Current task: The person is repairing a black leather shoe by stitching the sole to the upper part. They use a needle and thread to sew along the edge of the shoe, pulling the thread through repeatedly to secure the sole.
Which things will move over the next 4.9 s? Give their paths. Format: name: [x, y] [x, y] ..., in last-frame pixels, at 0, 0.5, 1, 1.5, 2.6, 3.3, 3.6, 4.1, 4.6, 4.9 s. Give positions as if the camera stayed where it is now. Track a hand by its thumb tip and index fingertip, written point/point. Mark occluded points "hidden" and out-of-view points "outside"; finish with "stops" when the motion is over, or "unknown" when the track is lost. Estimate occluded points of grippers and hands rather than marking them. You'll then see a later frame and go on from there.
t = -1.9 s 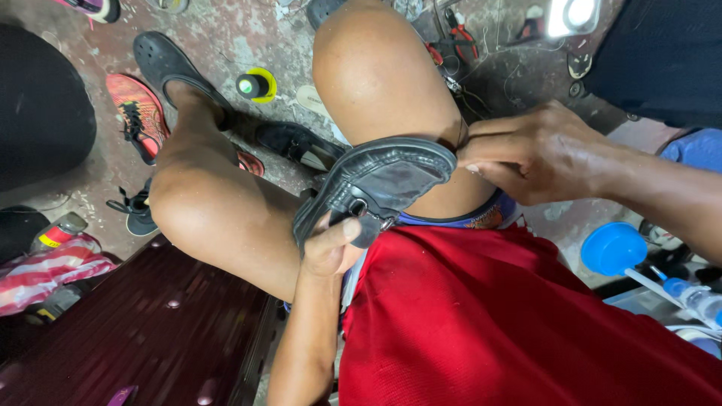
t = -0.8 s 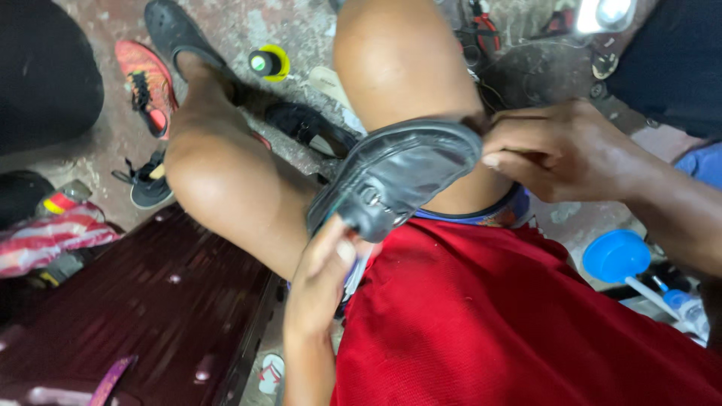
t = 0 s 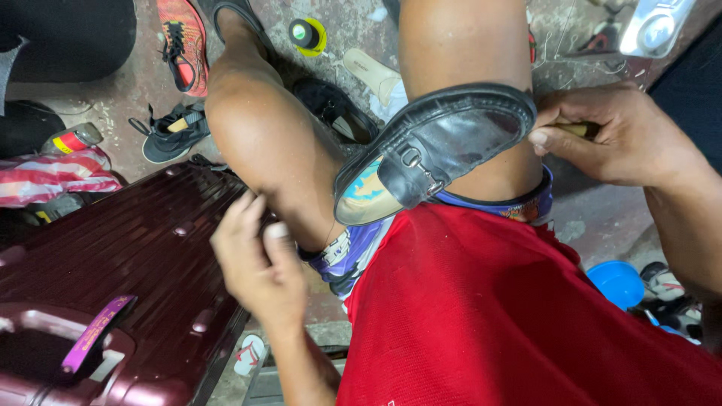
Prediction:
black leather loafer: [431, 147] [437, 147] [428, 148] [427, 145] [418, 147] [415, 148] [416, 147] [420, 142] [417, 136] [390, 148]
wooden-handled stitching awl: [567, 130] [573, 132] [572, 134] [559, 137] [526, 136] [519, 141] [520, 142] [520, 142] [511, 121] [522, 102]
left hand: [280, 222]/[267, 204] [364, 188]/[352, 194] [357, 215]/[359, 213] [403, 189]/[403, 187] [411, 186]/[420, 174] [413, 182]/[423, 172] [413, 181]/[423, 171] [408, 182]/[420, 173] [389, 184]/[399, 175] [380, 187]/[389, 179]
right hand: [538, 138]/[533, 127] [552, 149]/[536, 135] [545, 144]/[531, 132] [547, 144]/[525, 128] [554, 149]/[522, 136] [525, 149]/[518, 136] [522, 151]/[524, 142] [516, 148]/[518, 141] [504, 141]/[523, 114] [497, 129]/[552, 95]

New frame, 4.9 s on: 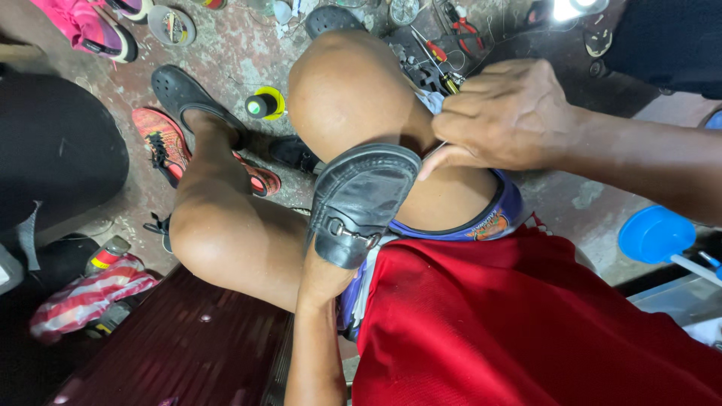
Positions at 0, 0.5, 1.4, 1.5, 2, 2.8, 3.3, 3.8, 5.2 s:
black leather loafer: [357, 203] [362, 209] [377, 202] [370, 199] [375, 209] [369, 212] [377, 224] [387, 214] [365, 199]
wooden-handled stitching awl: [442, 144] [506, 94] [472, 135] [463, 154] [493, 133] [525, 163] hidden hidden [435, 140]
black sewing thread: [426, 153] [435, 149] [447, 154] [448, 156] [461, 169] [469, 179] [473, 184] [486, 180] hidden
left hand: [362, 240]/[368, 229] [345, 273]/[352, 256] [447, 182]/[445, 176] [436, 181]/[436, 177] [465, 202]/[448, 152] [496, 194]/[492, 141] [494, 199]/[486, 140] [500, 199]/[480, 141] [350, 288]/[341, 284]
right hand: [430, 174]/[467, 130] [472, 129]/[521, 88] [454, 181]/[437, 144] [438, 177]/[429, 147] [475, 160]/[480, 158] [491, 195]/[484, 171] [574, 40]/[560, 31] [510, 153]/[496, 142] [410, 181]/[394, 124]

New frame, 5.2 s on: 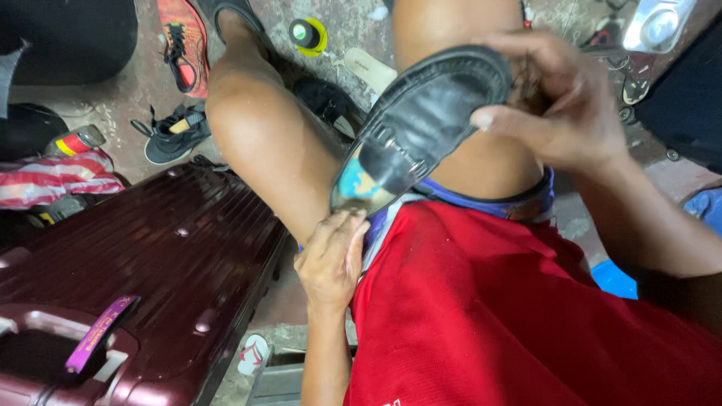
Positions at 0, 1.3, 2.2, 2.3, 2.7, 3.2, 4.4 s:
black leather loafer: [422, 126] [408, 119] [398, 127] [388, 134] [381, 135] [383, 142] [447, 128]
wooden-handled stitching awl: [523, 81] [525, 64] [521, 110] [524, 121] [481, 94] [599, 65] [579, 30]
black sewing thread: hidden [317, 238] [295, 234] [298, 226] [292, 230] [299, 221] [278, 180]
left hand: [361, 222]/[356, 214] [273, 235]/[262, 239] [368, 185]/[355, 216] [361, 186]/[348, 218] [350, 186]/[349, 210] [376, 187]/[374, 171] [472, 180]/[391, 89]
right hand: [476, 121]/[487, 51] [472, 109]/[483, 52] [482, 157]/[475, 45] [495, 166]/[480, 57] [438, 150]/[443, 70] [543, 94]/[548, 103] [573, 31]/[555, 79]

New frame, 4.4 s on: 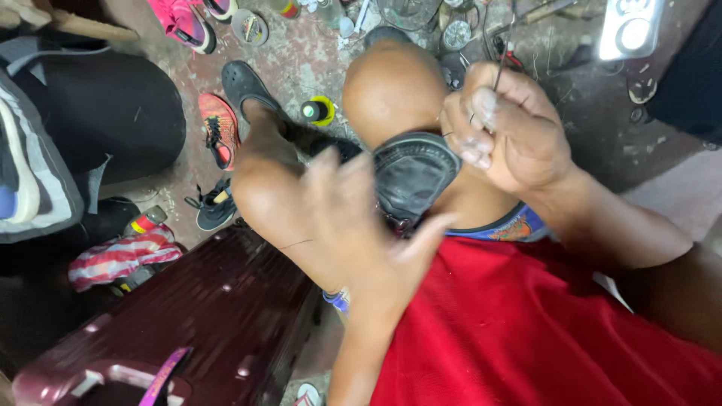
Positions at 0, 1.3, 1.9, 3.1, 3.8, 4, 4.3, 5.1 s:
black leather loafer: [411, 180] [361, 212] [404, 195] [430, 178] [407, 208] [425, 208] [437, 204] [427, 202]
wooden-handled stitching awl: [492, 92] [391, 217] [449, 198] [469, 184] [487, 185] [538, 172] [557, 157] [559, 149]
black sewing thread: [296, 244] [296, 244] [296, 244] [296, 244] [296, 244] [296, 244] [296, 244] [319, 274]
left hand: [446, 216]/[357, 163] [384, 231]/[349, 158] [427, 218]/[388, 140] [460, 189]/[423, 122] [382, 260]/[339, 218] [379, 263]/[356, 244] [367, 250]/[348, 226] [315, 295]/[331, 297]
right hand: [485, 96]/[489, 128] [396, 215]/[363, 210] [481, 203]/[429, 192] [517, 192]/[470, 172] [484, 195]/[481, 189] [513, 196]/[500, 182] [534, 182]/[517, 169] [531, 169]/[510, 164]

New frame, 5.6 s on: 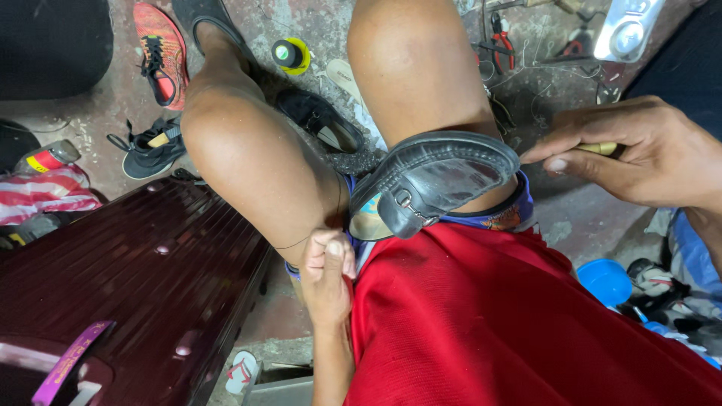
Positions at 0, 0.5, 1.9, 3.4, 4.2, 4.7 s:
black leather loafer: [433, 180] [428, 181] [434, 177] [405, 147] [402, 148] [396, 148]
wooden-handled stitching awl: [591, 149] [590, 146] [591, 153] [507, 126] [501, 123] [492, 123]
black sewing thread: [296, 242] [323, 243] [310, 241] hidden hidden hidden
left hand: [332, 235]/[339, 234] [368, 267]/[359, 263] [374, 246]/[368, 237] [404, 185]/[408, 166] stops
right hand: [554, 162]/[532, 153] [551, 164]/[531, 153] [557, 162]/[533, 152] [514, 136]/[521, 129] [516, 134]/[522, 119] [486, 130]/[488, 107]

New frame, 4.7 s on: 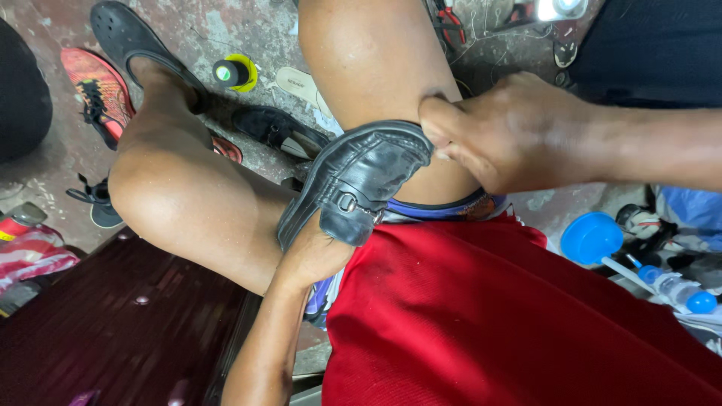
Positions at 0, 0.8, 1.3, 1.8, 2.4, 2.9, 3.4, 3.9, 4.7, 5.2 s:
black leather loafer: [355, 183] [364, 189] [362, 182] [369, 189] [360, 193] [343, 197] [350, 203] [390, 190] [469, 152] [424, 187]
wooden-handled stitching awl: [446, 147] [458, 166] [459, 160] [465, 161] [452, 171] [447, 156] [505, 106] [500, 150] [488, 160] [519, 175]
black sewing thread: hidden hidden hidden [278, 286] [283, 279] [436, 154] [447, 146] [482, 156] [463, 172] [477, 189]
left hand: [376, 214]/[378, 195] [370, 218]/[376, 198] [369, 211]/[373, 184] [362, 217]/[365, 194] [354, 223]/[358, 204] [344, 226]/[352, 215] [332, 251]/[343, 241] [492, 192]/[488, 164] [471, 167]/[474, 112] [517, 199]/[552, 94]
right hand: [441, 154]/[439, 131] [451, 172]/[456, 160] [449, 172]/[450, 153] [459, 179]/[464, 150] [459, 173]/[455, 150] [439, 180]/[477, 143] [488, 128]/[524, 106] [493, 170]/[516, 144] [461, 189]/[463, 178] [486, 188]/[486, 182]

